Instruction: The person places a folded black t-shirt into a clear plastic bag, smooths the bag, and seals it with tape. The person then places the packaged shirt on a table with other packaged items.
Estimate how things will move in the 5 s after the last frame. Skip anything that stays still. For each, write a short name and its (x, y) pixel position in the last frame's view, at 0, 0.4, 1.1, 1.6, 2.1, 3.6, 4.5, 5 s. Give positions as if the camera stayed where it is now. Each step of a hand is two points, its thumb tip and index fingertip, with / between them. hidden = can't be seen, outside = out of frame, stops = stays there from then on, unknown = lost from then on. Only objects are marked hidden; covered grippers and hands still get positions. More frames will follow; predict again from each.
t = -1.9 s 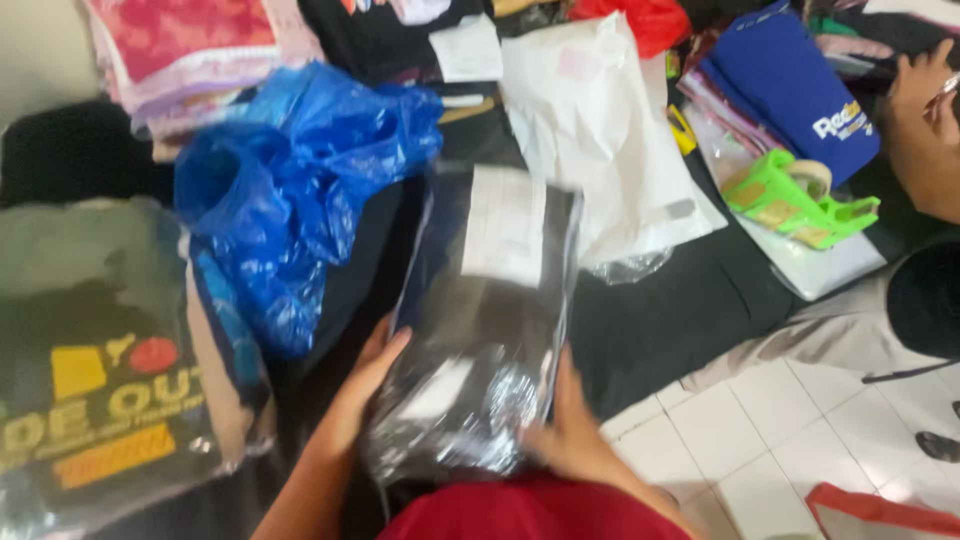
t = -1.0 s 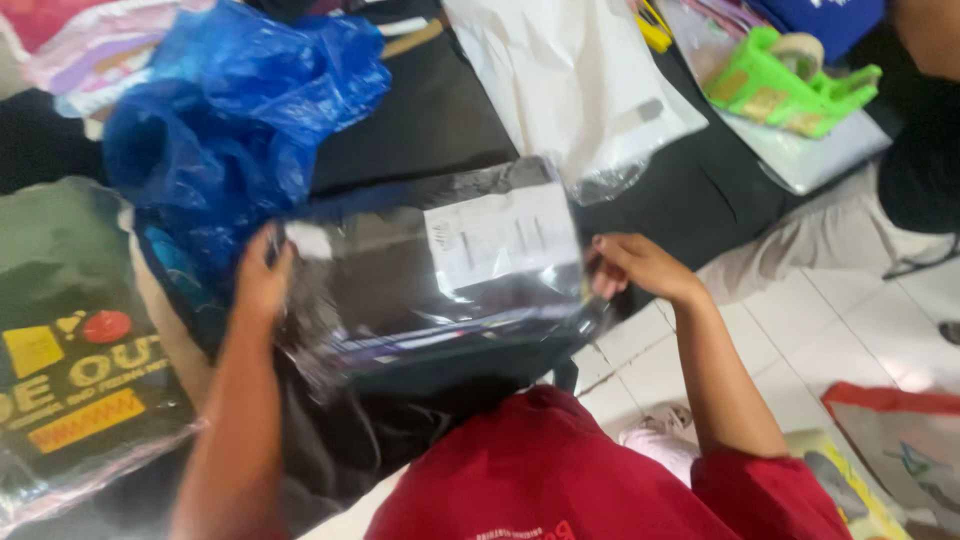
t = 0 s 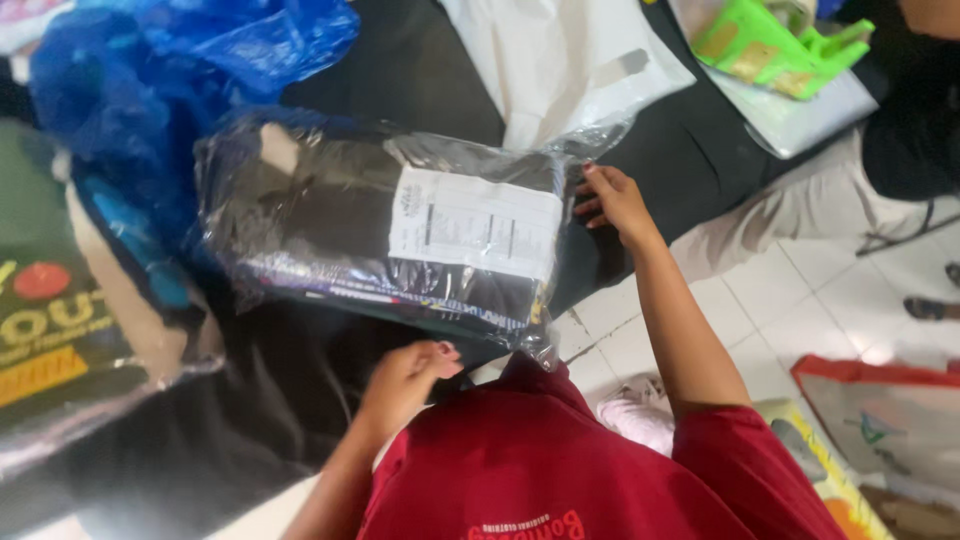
stack of folded black t-shirts with paper slip: (387, 222) (404, 222) (416, 211) (426, 225) (418, 204) (393, 157) (385, 131) (381, 128)
clear plastic bag: (387, 228) (409, 225) (428, 226) (434, 236) (431, 225) (419, 206) (414, 219) (439, 263)
left hand: (442, 356)/(451, 354) (469, 299)/(453, 283) (418, 449)/(415, 440) (422, 313)/(376, 308) (423, 321)/(386, 314) (382, 247)/(351, 233) (378, 267)/(354, 245) (410, 338)/(417, 321)
right hand: (593, 174)/(586, 180) (584, 222)/(590, 230) (606, 268)/(606, 281) (522, 244)/(517, 219) (529, 262)/(525, 245) (495, 193)/(492, 192) (477, 240)/(487, 200) (519, 283)/(513, 264)

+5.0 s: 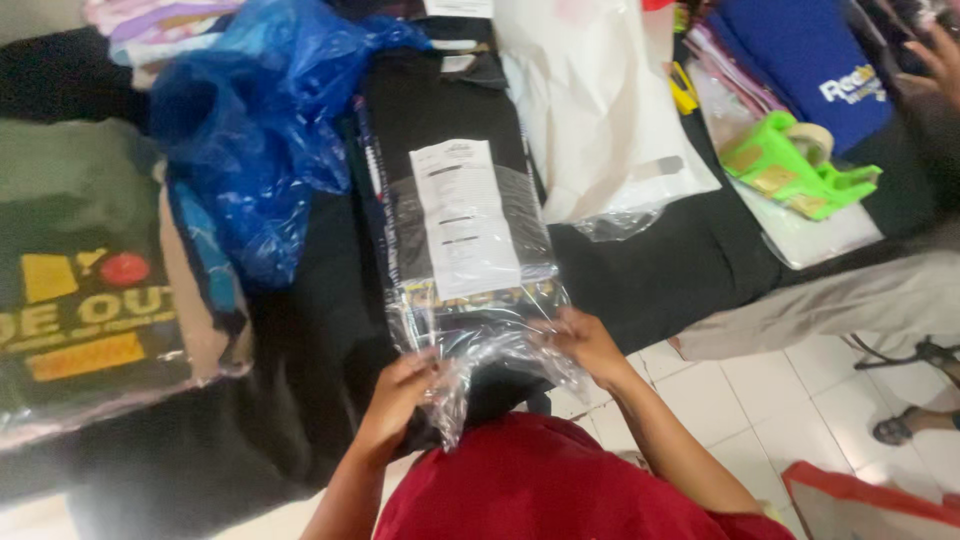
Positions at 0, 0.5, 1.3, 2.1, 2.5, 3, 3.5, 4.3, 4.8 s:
clear plastic bag: (477, 307) (484, 373) (361, 416) (518, 328) (603, 284) (663, 237) (616, 284) (626, 278) (619, 272)
left hand: (435, 374)/(443, 358) (400, 451)/(408, 447) (278, 432)/(278, 394) (450, 312)/(475, 282) (520, 234)/(529, 240) (555, 290)/(563, 278) (555, 332)/(554, 326) (614, 335)/(583, 299) (596, 298)/(567, 259)
right hand: (547, 338)/(543, 318) (585, 447)/(561, 431) (443, 235)/(450, 182) (623, 338)/(618, 321) (705, 311)/(698, 299) (794, 301)/(792, 279) (711, 293)/(704, 297) (705, 268)/(708, 260) (693, 247)/(711, 235)

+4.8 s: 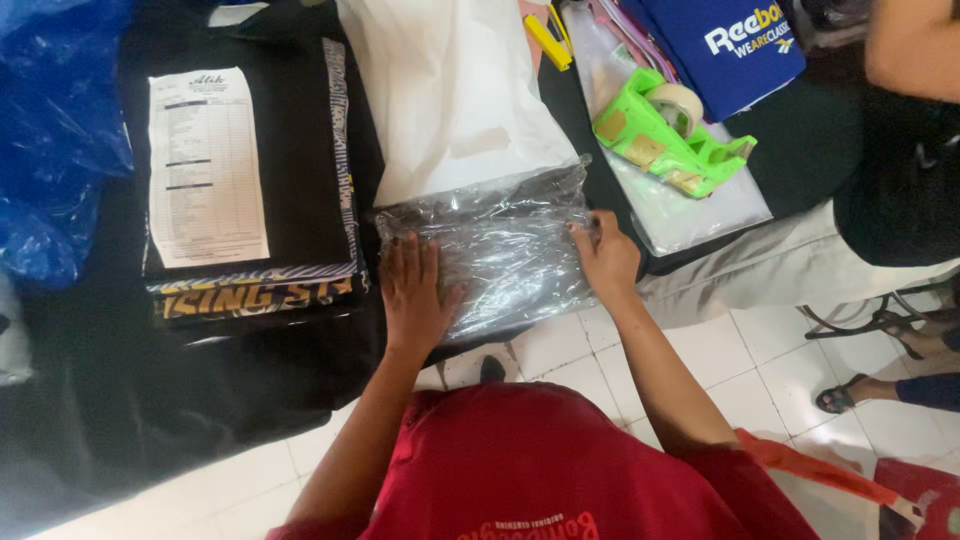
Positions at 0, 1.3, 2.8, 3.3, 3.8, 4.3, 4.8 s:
clear plastic bag: (487, 255) (488, 273) (504, 254) (504, 255) (518, 283) (487, 317) (462, 324)
left hand: (461, 283)/(428, 241) (408, 335)/(422, 313) (470, 282)/(441, 239) (461, 275)/(434, 236) (452, 316)/(434, 271) (417, 354)/(407, 301) (395, 354)/(383, 308)
right hand: (570, 226)/(593, 212) (605, 298)/(585, 268) (629, 188)/(676, 148) (473, 262)/(481, 206) (394, 296)/(353, 277) (387, 334)/(356, 307) (392, 327)/(369, 286)

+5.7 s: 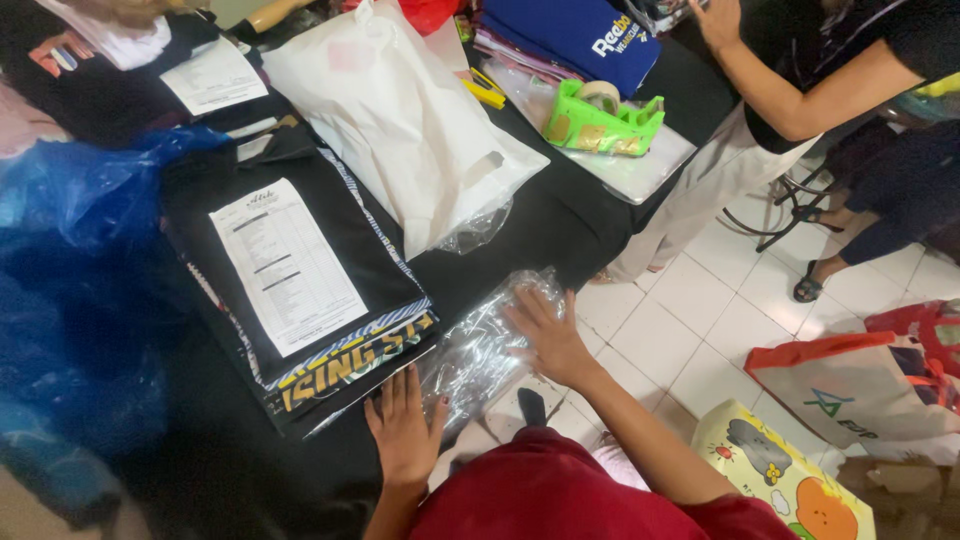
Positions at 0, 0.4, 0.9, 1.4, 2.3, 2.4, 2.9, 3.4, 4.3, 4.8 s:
clear plastic bag: (473, 353) (468, 356) (472, 354) (476, 354) (484, 375) (492, 386) (450, 401) (393, 467) (462, 464) (425, 451)
left hand: (444, 399)/(407, 364) (444, 398)/(409, 365) (442, 400)/(413, 368) (440, 401)/(406, 367) (438, 440)/(413, 402) (449, 449)/(401, 396) (436, 449)/(432, 407) (389, 500)/(381, 474) (475, 450)/(450, 402) (407, 452)/(393, 436)
right hand: (509, 353)/(506, 305) (506, 346)/(506, 301) (536, 291)/(547, 235) (493, 364)/(483, 321) (572, 321)/(562, 309) (574, 334)/(558, 319) (511, 321)/(501, 270) (396, 340)/(389, 282) (487, 457)/(471, 438) (400, 351)/(391, 297)

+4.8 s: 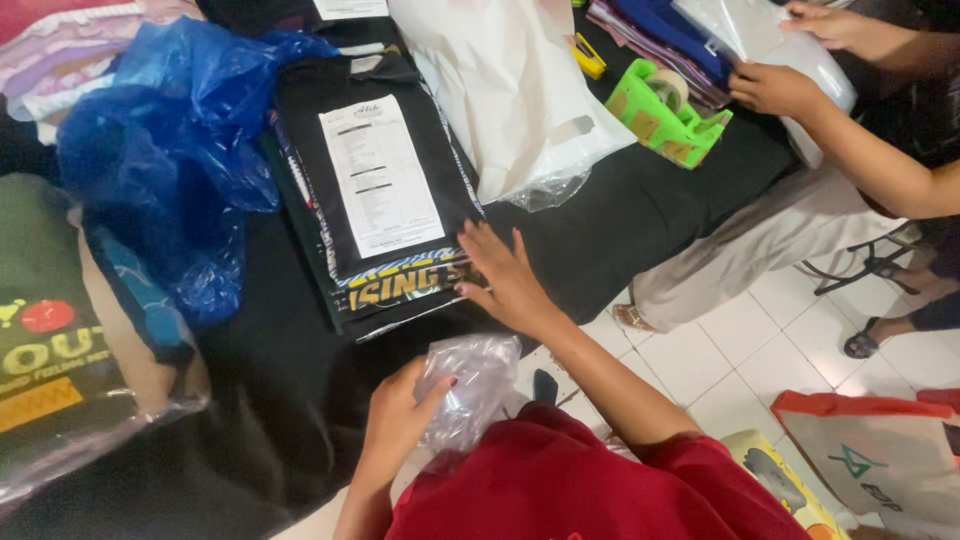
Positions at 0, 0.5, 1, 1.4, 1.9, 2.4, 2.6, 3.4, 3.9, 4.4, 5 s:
clear plastic bag: (465, 387) (467, 374) (682, 165) (588, 315) (556, 334) (431, 393) (423, 401) (493, 360) (569, 326) (651, 255) (562, 213)
left hand: (449, 383)/(437, 366) (443, 373)/(437, 359) (507, 345)/(503, 310) (522, 324)/(522, 297) (528, 335)/(497, 288) (308, 381)/(262, 373) (306, 380)/(263, 374) (349, 388)/(328, 362) (534, 307)/(528, 296) (546, 192)/(552, 163) (539, 134)/(536, 140)
right hand: (461, 290)/(464, 235) (502, 382)/(504, 305) (720, 183)/(762, 142) (616, 310)/(613, 282) (582, 324)/(574, 299) (453, 362)/(437, 337) (448, 370)/(431, 343) (519, 346)/(509, 321) (584, 337)/(586, 286) (680, 267)/(680, 248) (589, 200)/(581, 200)

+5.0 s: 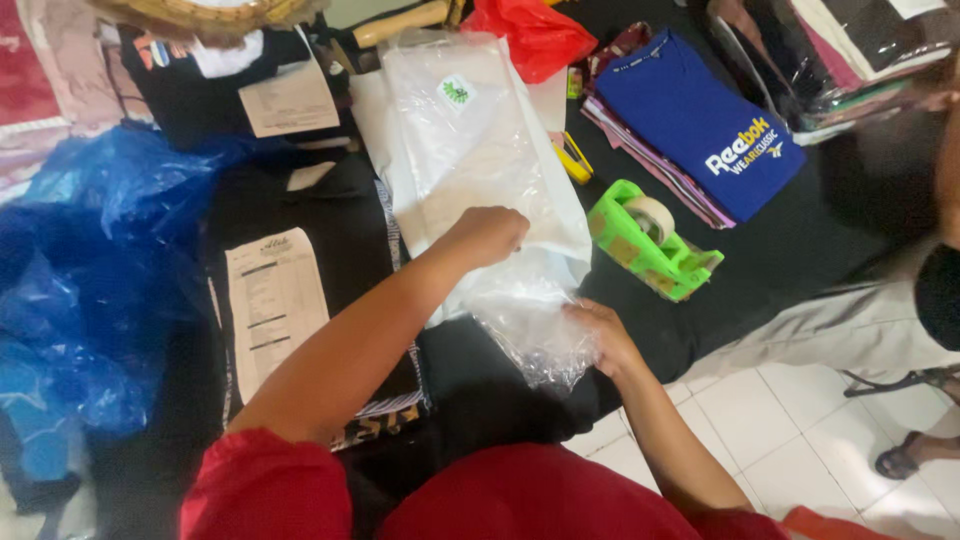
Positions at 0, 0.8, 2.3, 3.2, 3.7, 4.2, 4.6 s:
stack of folded black t-shirts with paper slip: (307, 300) (307, 300) (307, 300) (324, 305) (337, 303) (343, 298) (326, 305)
clear plastic bag: (535, 322) (572, 367) (518, 313) (508, 325) stops
left hand: (514, 240)/(512, 244) (516, 274)/(508, 276) (508, 297)/(508, 295) (259, 412)/(246, 362) (293, 424)/(259, 376) (293, 422)/(259, 375) (244, 349)/(216, 305)
right hand: (567, 311)/(560, 308) (608, 349)/(600, 338) (555, 296)/(567, 277) (449, 400)/(474, 361) (454, 409)/(475, 373) (456, 408)/(472, 374) (475, 338)/(493, 291)

